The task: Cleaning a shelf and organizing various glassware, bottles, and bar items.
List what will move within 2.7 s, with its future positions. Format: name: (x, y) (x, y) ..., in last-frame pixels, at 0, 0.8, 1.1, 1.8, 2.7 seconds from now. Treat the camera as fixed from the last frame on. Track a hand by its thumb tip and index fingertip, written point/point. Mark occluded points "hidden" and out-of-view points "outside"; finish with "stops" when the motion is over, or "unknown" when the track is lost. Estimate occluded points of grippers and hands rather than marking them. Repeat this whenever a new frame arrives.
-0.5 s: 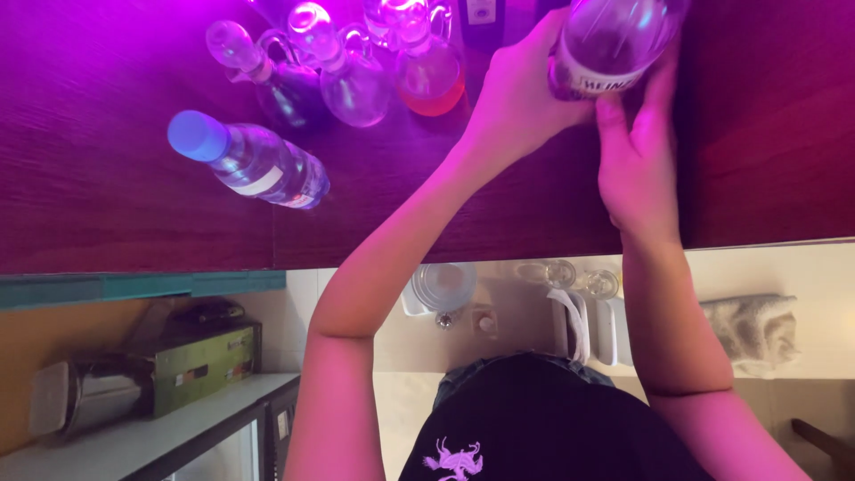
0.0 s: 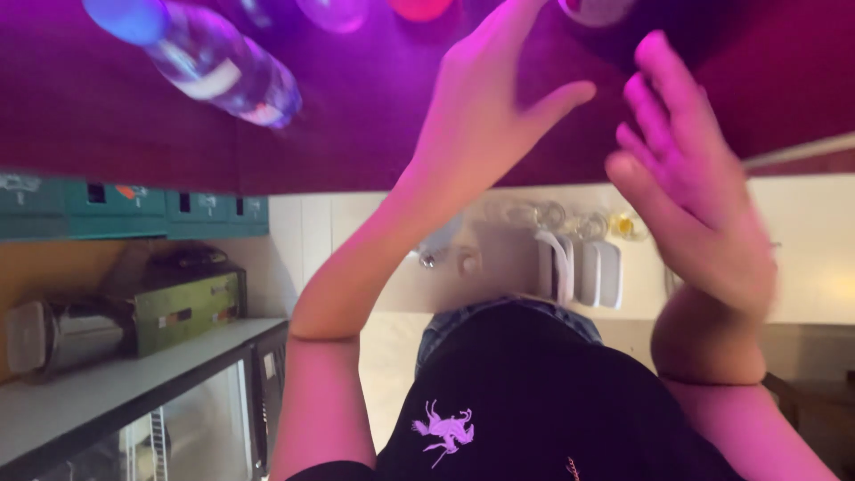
white napkin holder with napkins: (554, 266) (509, 288) (502, 278) (490, 285) (398, 196)
left hand: (585, 97)/outside (536, 310)/(486, 272) (528, 297)/(476, 272) (513, 304)/(471, 274) (436, 223)/(360, 169)
right hand: (617, 169)/(661, 49) (556, 305)/(545, 277) (533, 305)/(525, 260) (516, 323)/(510, 255) (427, 259)/(436, 148)

